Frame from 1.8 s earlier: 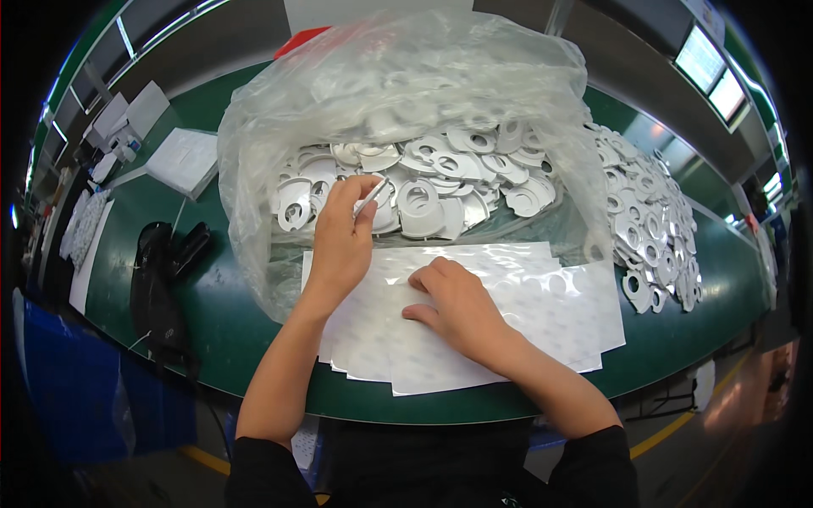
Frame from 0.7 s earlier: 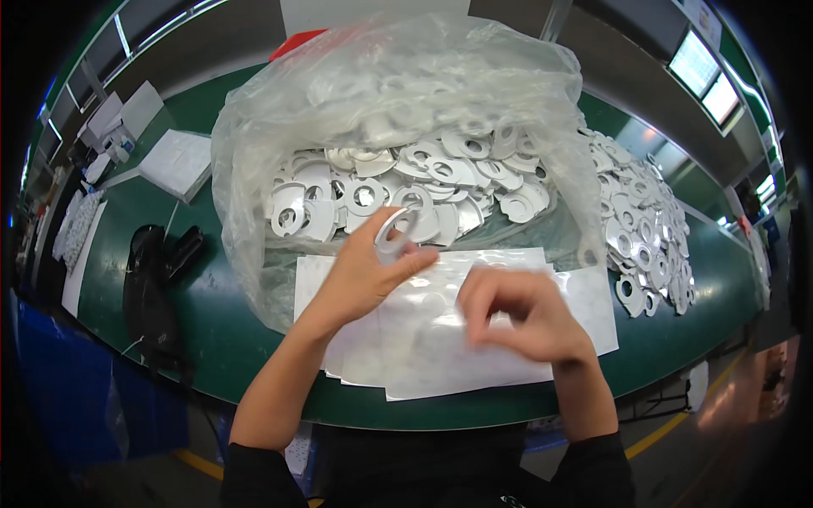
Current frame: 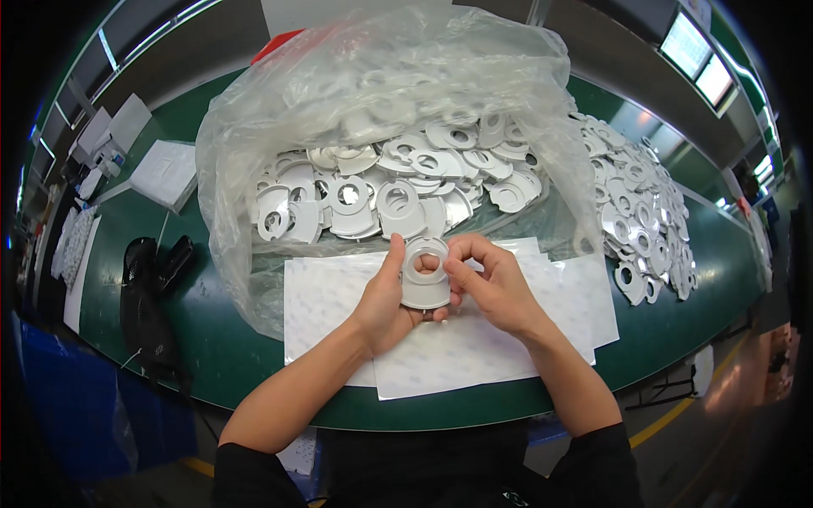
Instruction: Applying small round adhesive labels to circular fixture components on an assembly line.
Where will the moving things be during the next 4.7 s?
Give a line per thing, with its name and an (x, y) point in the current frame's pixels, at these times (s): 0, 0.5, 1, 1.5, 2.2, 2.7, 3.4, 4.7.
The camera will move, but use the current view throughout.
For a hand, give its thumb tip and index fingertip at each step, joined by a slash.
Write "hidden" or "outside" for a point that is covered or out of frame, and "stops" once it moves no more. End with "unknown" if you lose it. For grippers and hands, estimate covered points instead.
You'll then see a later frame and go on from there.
glossy label backing sheet: (476, 337) (476, 337) (476, 337) (476, 337) (476, 337) (476, 337) (476, 337) (441, 295)
clear round adhesive label: (428, 255) (427, 258) (427, 260) (426, 260) (427, 261) (437, 270) (437, 276) hidden
left hand: (392, 234)/(449, 262) (392, 235)/(451, 263) (391, 234)/(450, 267) (390, 235)/(444, 269) (390, 233)/(451, 264) (402, 241)/(465, 282) (398, 234)/(451, 289) (357, 248)/(353, 233)
right hand: (447, 265)/(448, 271) (448, 265)/(447, 270) (446, 265)/(447, 271) (443, 267)/(447, 272) (451, 261)/(446, 251) (445, 258)/(460, 270) (456, 272)/(471, 273) (587, 187)/(588, 179)

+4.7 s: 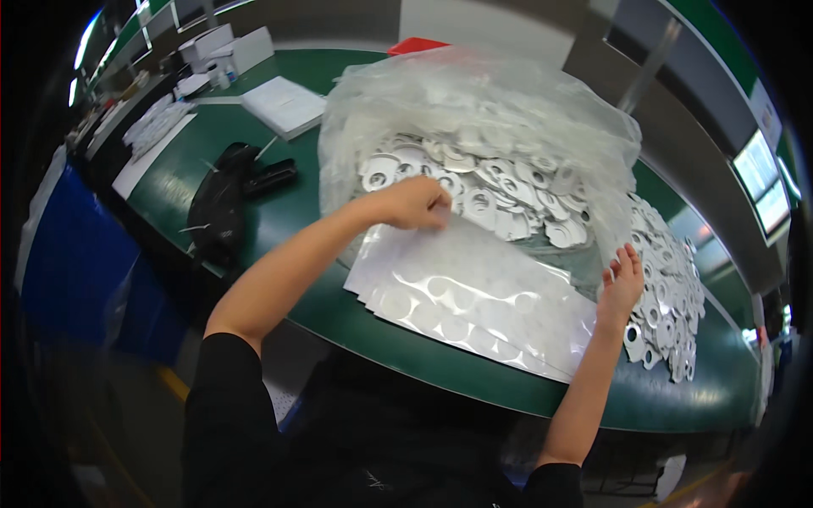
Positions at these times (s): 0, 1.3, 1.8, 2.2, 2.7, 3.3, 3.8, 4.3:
white plastic fixture plate with round hole: (479, 208) (479, 208) (485, 212) (493, 231) (489, 252) (493, 260) stops
glossy label backing sheet: (489, 282) (551, 322) (529, 328) stops
clear round adhesive label: hidden hidden hidden hidden hidden (501, 250) (525, 250) (496, 252)
left hand: (437, 225)/(437, 214) (501, 250)/(503, 257) (488, 224)/(469, 200) (490, 209)/(492, 216) (470, 220)/(497, 246) (475, 219)/(509, 258) (476, 220)/(499, 261) (469, 217)/(509, 260)
right hand: (623, 250)/(625, 245) (602, 300)/(603, 276) (491, 315)/(494, 296) (461, 318)/(463, 295) (462, 331)/(465, 321) (521, 254)/(515, 258) (541, 249)/(533, 250) (512, 261)/(508, 267)

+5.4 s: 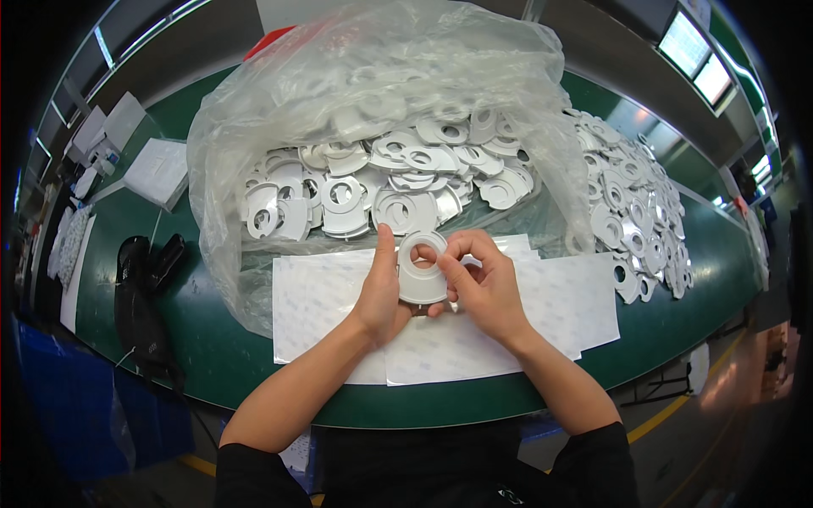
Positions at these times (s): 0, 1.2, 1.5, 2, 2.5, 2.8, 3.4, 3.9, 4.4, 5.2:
glossy label backing sheet: (499, 321) (499, 321) (499, 321) (499, 321) (499, 321) (446, 299) hidden (220, 456) hidden hidden
stack of round label sheets: (394, 315) (394, 315) (394, 315) (394, 315) (394, 315) (394, 315) (394, 315) (394, 315) (402, 308) (408, 299)
clear round adhesive label: (424, 253) (435, 266) (433, 265) (434, 266) hidden hidden hidden hidden hidden hidden
left hand: (374, 223)/(439, 259) (396, 235)/(457, 279) (386, 226)/(443, 275) (396, 221)/(447, 273) (315, 161)/(351, 152) (360, 277)/(328, 234) (50, 259)/(49, 258) (205, 493)/(204, 492) (107, 411)/(101, 418) (338, 357)/(298, 292)
right hand: (443, 262)/(445, 266) (437, 254)/(465, 270) (436, 276)/(476, 270) (461, 256)/(468, 265) (628, 197)/(620, 193) (607, 193)/(609, 186) (602, 183)/(601, 175) (623, 197)/(620, 184) (555, 316)/(564, 283) (493, 294)/(499, 259)

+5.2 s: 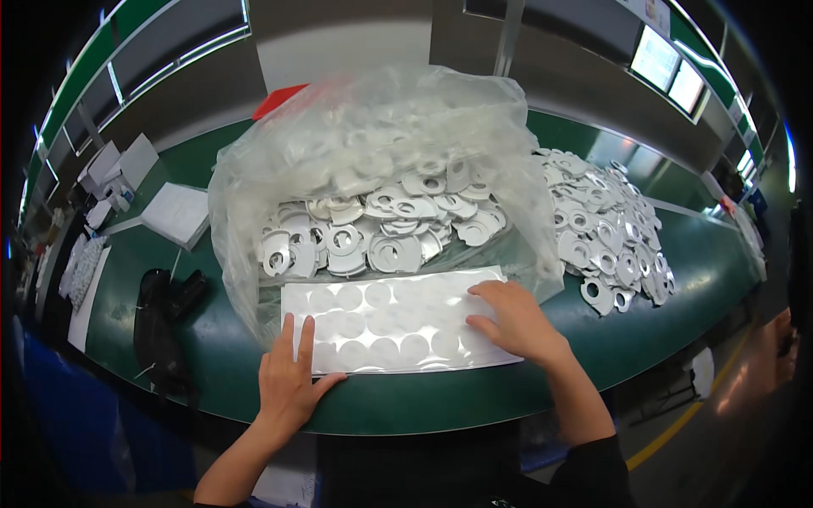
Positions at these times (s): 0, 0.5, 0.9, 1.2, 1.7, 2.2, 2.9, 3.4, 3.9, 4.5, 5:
large clear plastic bag of white parts: (385, 201) (385, 201) (388, 184) (382, 186) (387, 192) (386, 196) (394, 204) (373, 181) (381, 169) (388, 188) (386, 192)
left hand: (342, 378)/(308, 319) (324, 232)/(318, 225) (321, 143)/(300, 134) (344, 164)/(322, 158) (328, 188)/(315, 161) (489, 292)/(497, 252) (411, 202)/(414, 187) (413, 198)/(412, 184) (338, 70)/(329, 68) (339, 137)/(331, 128) (440, 252)/(451, 201)
right hand: (474, 318)/(478, 288) (473, 202)/(468, 194) (488, 152)/(501, 140) (455, 138)/(476, 143) (386, 177)/(421, 152) (511, 137)/(516, 126) (516, 139)/(522, 134) (392, 60)/(397, 53) (469, 55)/(466, 51) (470, 124)/(465, 116) (418, 128)/(431, 135)

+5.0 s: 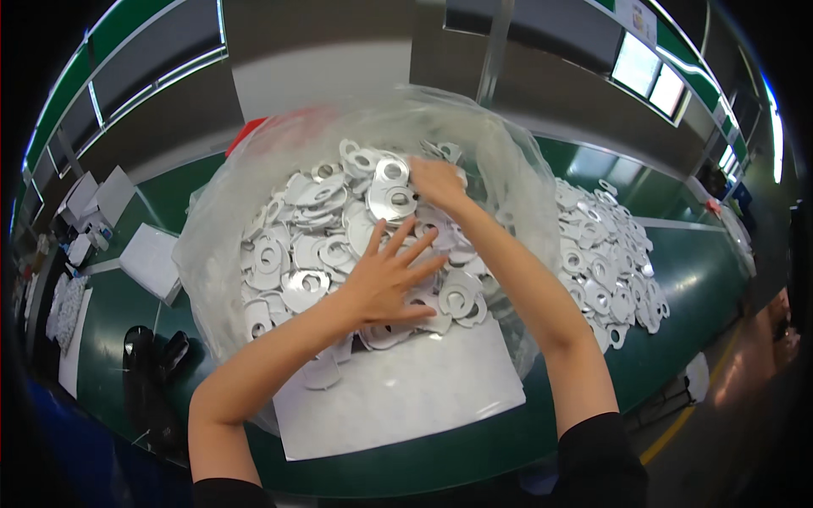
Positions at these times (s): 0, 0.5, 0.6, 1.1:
left hand: (431, 308)/(440, 253) (312, 282)/(325, 244) (305, 284)/(322, 247) (428, 349)/(441, 328)
right hand: (402, 168)/(414, 171) (450, 269)/(451, 242) (472, 302)/(477, 268) (492, 318)/(487, 302)

